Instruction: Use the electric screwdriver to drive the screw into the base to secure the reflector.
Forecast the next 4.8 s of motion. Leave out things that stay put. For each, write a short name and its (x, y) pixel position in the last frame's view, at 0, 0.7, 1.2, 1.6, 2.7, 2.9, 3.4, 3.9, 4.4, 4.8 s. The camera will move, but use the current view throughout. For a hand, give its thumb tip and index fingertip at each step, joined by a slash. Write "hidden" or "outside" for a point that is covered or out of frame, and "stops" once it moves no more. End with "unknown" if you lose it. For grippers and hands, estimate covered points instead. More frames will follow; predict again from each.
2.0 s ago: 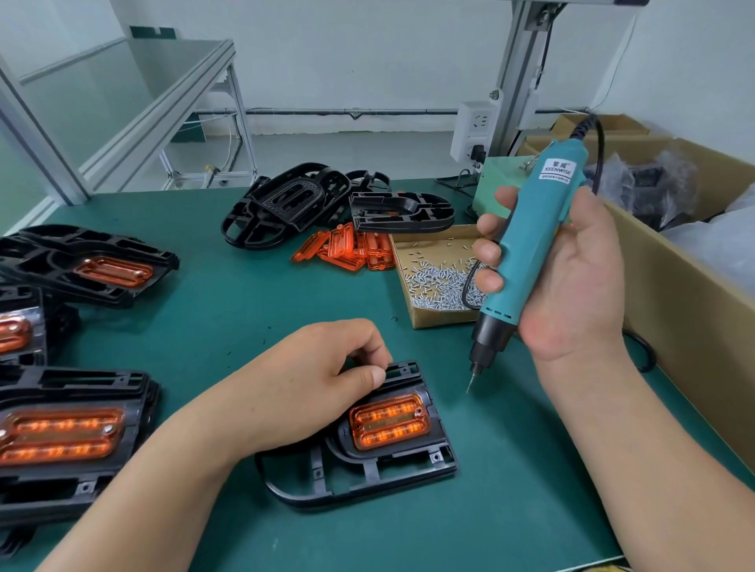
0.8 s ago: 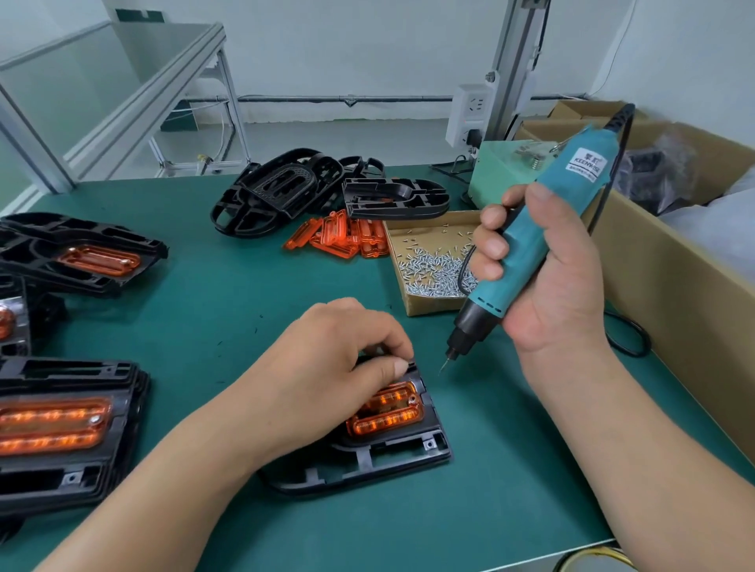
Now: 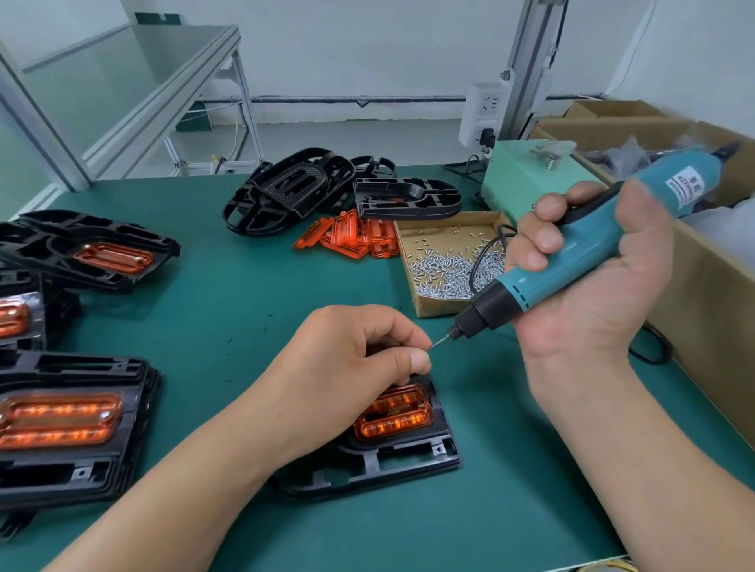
teal electric screwdriver: (584, 244) (541, 242) (547, 243) (551, 244) (533, 236) (533, 232) (493, 222) (446, 226) (440, 224) (452, 222)
small silver screw: (429, 348) (406, 343) (423, 364) (423, 377) (422, 397) (421, 398) (409, 406) (413, 406) (412, 406) hidden
left hand: (424, 356)/(425, 353) (402, 346)/(409, 343) (423, 368)/(432, 327) (388, 354)/(407, 319) (403, 408)/(382, 364) (404, 406)/(385, 362) (404, 409)/(381, 370) (405, 409)/(395, 357) (405, 408)/(389, 364) (405, 410)/(385, 370)
right hand: (606, 192)/(570, 206) (586, 183)/(525, 200) (542, 195)/(525, 208) (551, 192)/(531, 207) (511, 199)/(495, 216) (508, 198)/(492, 217) (451, 215)/(427, 221) (375, 240)/(382, 243) (397, 226)/(380, 234) (496, 177)/(384, 214)

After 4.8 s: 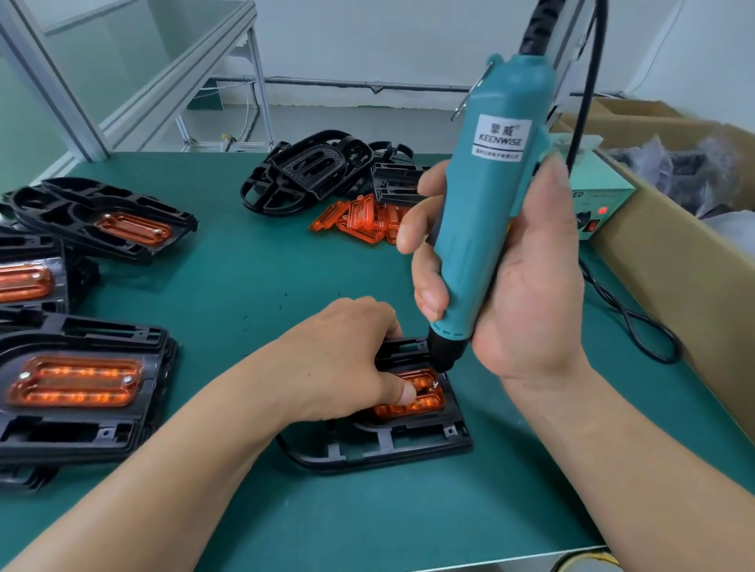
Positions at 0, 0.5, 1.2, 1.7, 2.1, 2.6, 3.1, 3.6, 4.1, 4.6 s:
teal electric screwdriver: (484, 206) (493, 204) (599, 171) (613, 212) (597, 216) (592, 214) (593, 216) (554, 202) (539, 219) (538, 215)
left hand: (417, 392)/(399, 353) (416, 392)/(396, 354) (416, 391)/(397, 351) (429, 276)/(430, 284) (452, 269)/(444, 270) (453, 256)/(446, 260) (440, 257)/(459, 252) (391, 314)/(404, 307) stops
right hand: (532, 162)/(415, 195) (430, 210)/(427, 213) (568, 150)/(520, 149) (629, 165)/(603, 176) (608, 170)/(588, 179) (599, 170)/(585, 179) (598, 173)/(584, 184) (542, 156)/(540, 169) (539, 177)/(531, 188) (538, 176)/(527, 187)

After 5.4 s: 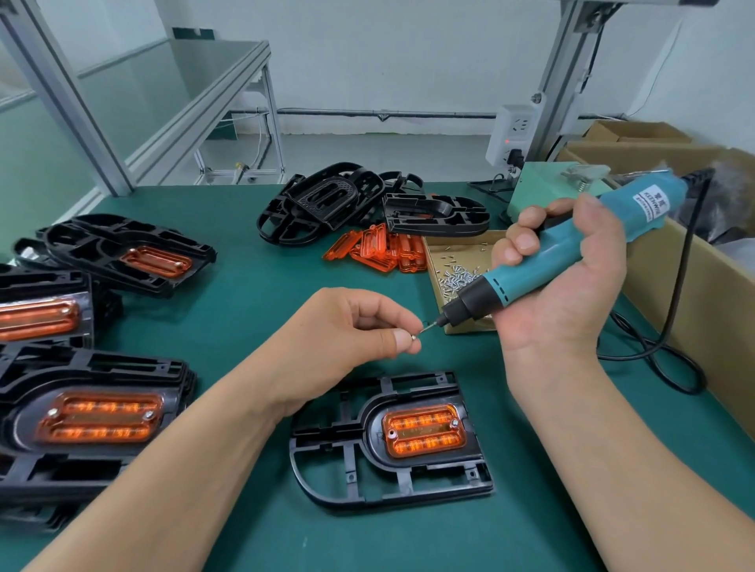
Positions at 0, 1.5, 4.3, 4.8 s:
teal electric screwdriver: (559, 248) (516, 257) (476, 243) (591, 236)
black base with orange reflector: (390, 441) (390, 441) (398, 458) (392, 443)
small silver screw: (414, 337) (405, 400) hidden hidden
left hand: (409, 341)/(418, 328) (382, 344)/(405, 343) (406, 401)/(381, 404) (432, 534)/(442, 365)
right hand: (561, 205)/(550, 219) (505, 211)/(493, 226) (453, 204)/(391, 194) (633, 179)/(586, 189)

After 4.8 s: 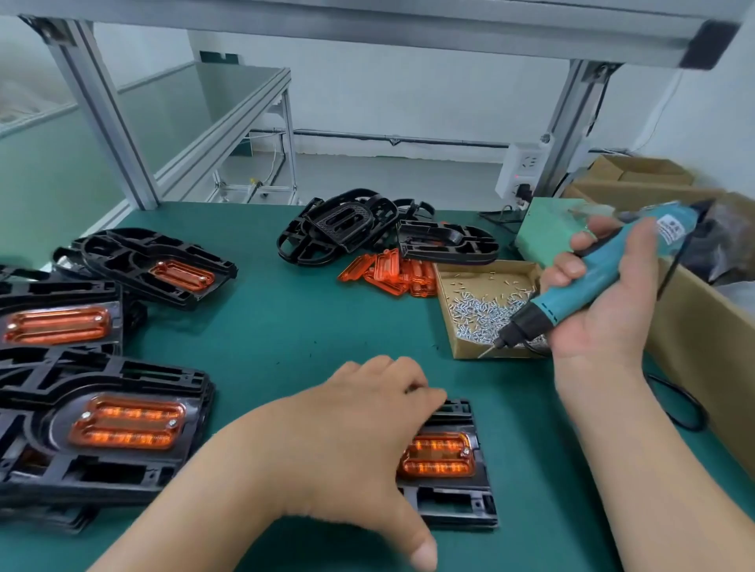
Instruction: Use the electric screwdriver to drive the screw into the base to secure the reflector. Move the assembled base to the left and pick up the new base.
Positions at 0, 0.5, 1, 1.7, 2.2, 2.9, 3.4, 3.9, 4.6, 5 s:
teal electric screwdriver: (596, 274) (581, 273) (568, 277) (572, 273) (569, 275) (575, 275) (581, 276) stops
black base with orange reflector: (403, 462) (352, 372) (197, 240) (164, 252) (155, 247) stops
black plastic base: (349, 221) (349, 221) (349, 221) (349, 221) (349, 221) (362, 202) (419, 291) (394, 390) (423, 458) (434, 469)
left hand: (439, 554)/(451, 389) (373, 414)/(398, 318) (180, 269)/(235, 205) (139, 277)/(209, 230) (299, 223)/(273, 206) (357, 227)/(332, 194) (433, 311)/(416, 297) (391, 431)/(387, 410) (375, 404)/(429, 386) (391, 401)/(461, 394)
right hand: (635, 224)/(592, 230) (619, 221)/(578, 229) (598, 220)/(563, 229) (603, 219)/(566, 226) (599, 220)/(561, 227) (605, 224)/(567, 229) (611, 222)/(573, 230) stops

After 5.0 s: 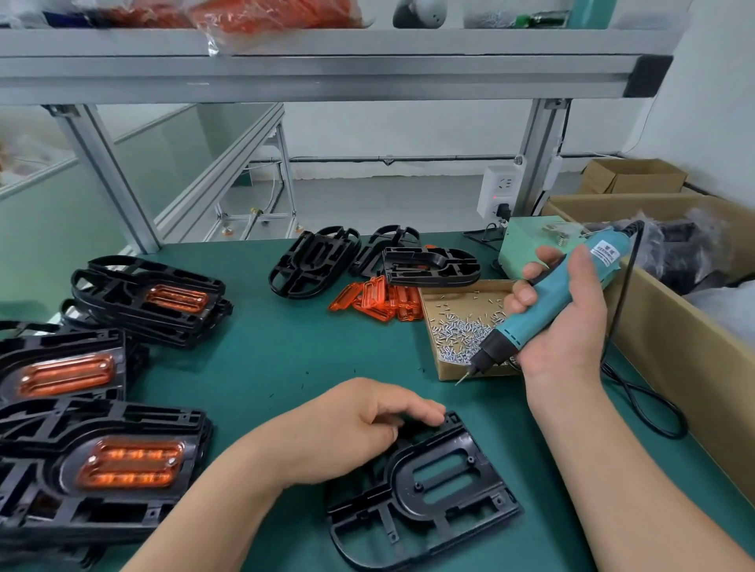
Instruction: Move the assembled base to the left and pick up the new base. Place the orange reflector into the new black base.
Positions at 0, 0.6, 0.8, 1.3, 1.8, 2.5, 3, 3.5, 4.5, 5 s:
teal electric screwdriver: (549, 298) (548, 298) (549, 298) (547, 297) (549, 298) (547, 298) (549, 297) (549, 296) (569, 296) (582, 299)
black plastic base: (419, 493) (424, 497) (424, 497) (424, 497) (424, 497) (424, 497) (424, 497) (430, 504) (413, 493) (408, 495)
orange reflector: hidden hidden (372, 295) (368, 311) (426, 445) (437, 451) (451, 474) (453, 480) (442, 483) (439, 486)
left hand: (377, 427)/(441, 418) (384, 282)/(357, 298) (372, 294)/(354, 312) (370, 323)/(352, 329) (431, 464)/(421, 442) (435, 475)/(431, 434) (461, 502)/(455, 456) (447, 467)/(460, 422) (441, 559)/(473, 467) (429, 358)/(434, 366)
right hand: (571, 250)/(538, 257) (573, 251)/(541, 258) (573, 250)/(540, 258) (571, 250)/(539, 258) (569, 251)/(537, 260) (567, 251)/(535, 260) (568, 251)/(536, 259) (569, 251)/(536, 258) (596, 250)/(562, 256) (615, 254)/(578, 259)

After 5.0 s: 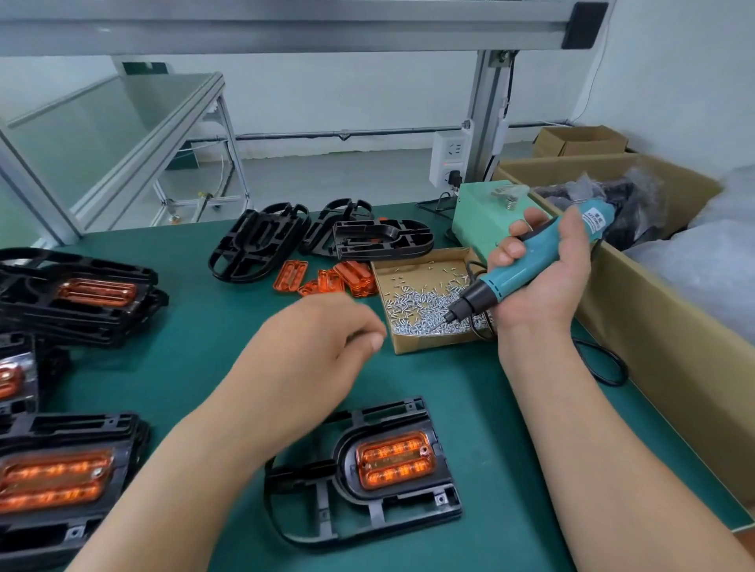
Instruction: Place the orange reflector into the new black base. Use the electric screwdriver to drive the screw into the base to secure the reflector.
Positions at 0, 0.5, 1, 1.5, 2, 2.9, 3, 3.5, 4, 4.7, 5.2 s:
teal electric screwdriver: (528, 259) (525, 260) (525, 259) (504, 261) (522, 255) (516, 256) (514, 256) (516, 253) (517, 254) (506, 263) (503, 265)
small silver screw: hidden hidden hidden (355, 321) (386, 346) (397, 345) (399, 346) (398, 344) (398, 343) (397, 341) (408, 350)
left hand: (377, 332)/(384, 339) (421, 323)/(419, 320) (417, 294)/(414, 302) (358, 317)/(364, 315) (386, 343)/(398, 342) (393, 357)/(400, 347) (396, 358)/(402, 346) (398, 354)/(403, 342) (394, 352)/(397, 340) (388, 349)/(391, 341) (397, 361)/(400, 347)
right hand: (558, 212)/(524, 219) (552, 213)/(521, 221) (551, 213)/(520, 220) (544, 210)/(498, 219) (582, 201)/(525, 209) (566, 203)/(516, 214) (565, 203)/(515, 214) (564, 201)/(516, 215) (563, 201)/(517, 216) (546, 206)/(507, 227) (536, 207)/(503, 227)

